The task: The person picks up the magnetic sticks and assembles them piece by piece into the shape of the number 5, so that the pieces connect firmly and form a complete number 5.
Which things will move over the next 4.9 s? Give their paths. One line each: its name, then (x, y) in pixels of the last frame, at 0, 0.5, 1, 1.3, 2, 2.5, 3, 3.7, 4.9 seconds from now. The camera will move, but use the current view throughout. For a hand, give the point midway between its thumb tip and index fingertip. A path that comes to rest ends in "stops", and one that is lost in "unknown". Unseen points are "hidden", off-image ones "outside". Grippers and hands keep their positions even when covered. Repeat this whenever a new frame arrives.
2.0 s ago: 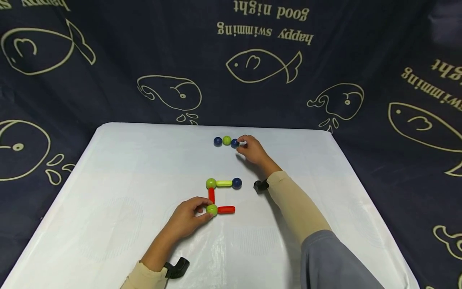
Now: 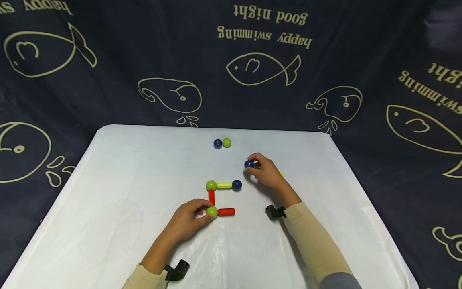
blue magnetic ball: (249, 165) (249, 182) (248, 198) (245, 206) (240, 210) stops
right hand: (247, 165) (248, 183) (246, 201) (244, 208) (240, 212) (240, 213) (241, 213) (241, 213) (271, 179)

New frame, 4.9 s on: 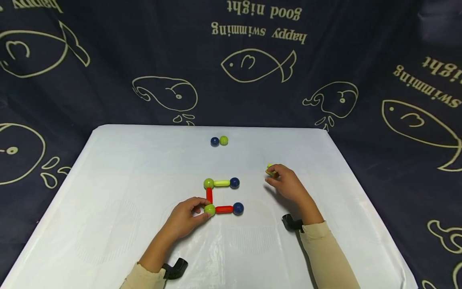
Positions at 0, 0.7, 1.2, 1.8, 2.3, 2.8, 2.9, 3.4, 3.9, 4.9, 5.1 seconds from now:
magnetic stick and ball assembly: (218, 210) (218, 210) (218, 209) (220, 203) (221, 194) (222, 187) stops
blue magnetic ball: (238, 209) (238, 209) (238, 209) (239, 203) (240, 193) (240, 187) stops
yellow-green magnetic stick: (270, 173) (270, 175) (266, 177) (256, 190) (249, 198) (244, 201) stops
left hand: (210, 211) (210, 212) (210, 211) (212, 205) (215, 195) (214, 187) stops
right hand: (268, 176) (270, 178) (267, 176) (257, 189) (250, 198) (246, 200) (245, 200) (243, 199) (243, 198) (239, 185) (239, 185)

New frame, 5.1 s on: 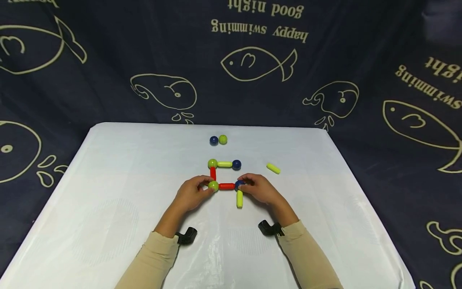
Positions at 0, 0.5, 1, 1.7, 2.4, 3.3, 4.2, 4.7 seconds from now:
blue magnetic ball: (214, 140) (214, 140) (214, 140) (214, 140) (214, 141) (213, 140) (224, 195) (237, 216)
left hand: (213, 186) (213, 187) (214, 186) (209, 156) (213, 138) (213, 140) (225, 196) (237, 218)

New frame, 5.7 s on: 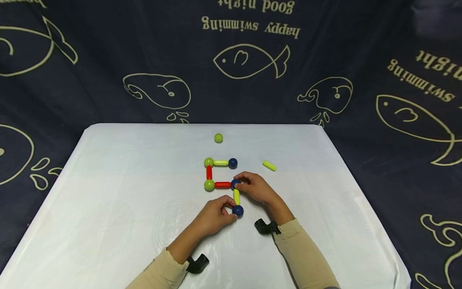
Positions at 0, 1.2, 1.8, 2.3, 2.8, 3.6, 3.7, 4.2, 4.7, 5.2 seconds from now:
yellow-green magnetic stick: (269, 165) (269, 165) (269, 165) (269, 165) (269, 166) (268, 167) (268, 166) (268, 169) (264, 172) (245, 178)
left hand: (236, 213) (208, 184) stops
right hand: (235, 183) (235, 183) (234, 183) (235, 182) (260, 168) (271, 168) (271, 168) (270, 170) (266, 172) (245, 180)

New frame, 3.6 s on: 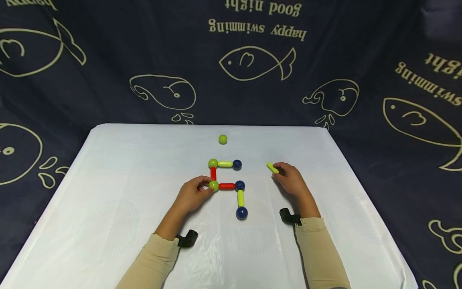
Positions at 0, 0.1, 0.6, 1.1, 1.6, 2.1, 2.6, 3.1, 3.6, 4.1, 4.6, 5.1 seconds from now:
yellow-green magnetic stick: (273, 169) (273, 168) (272, 171) (268, 174) (250, 179) (231, 197) (226, 207) (225, 212) (226, 214) stops
right hand: (275, 170) (275, 170) (275, 172) (270, 174) (249, 182) (232, 199) (226, 210) (226, 214) (227, 217) (227, 218) (229, 217) (238, 201)

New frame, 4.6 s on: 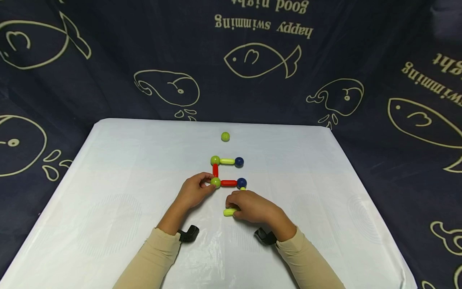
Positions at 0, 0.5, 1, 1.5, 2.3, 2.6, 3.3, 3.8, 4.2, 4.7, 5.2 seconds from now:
left hand: (214, 183) (214, 183) (214, 183) (214, 183) (214, 184) (214, 184) (212, 178) (218, 151) (224, 140) (227, 136) (228, 140)
right hand: (231, 214) (240, 199) (248, 209) stops

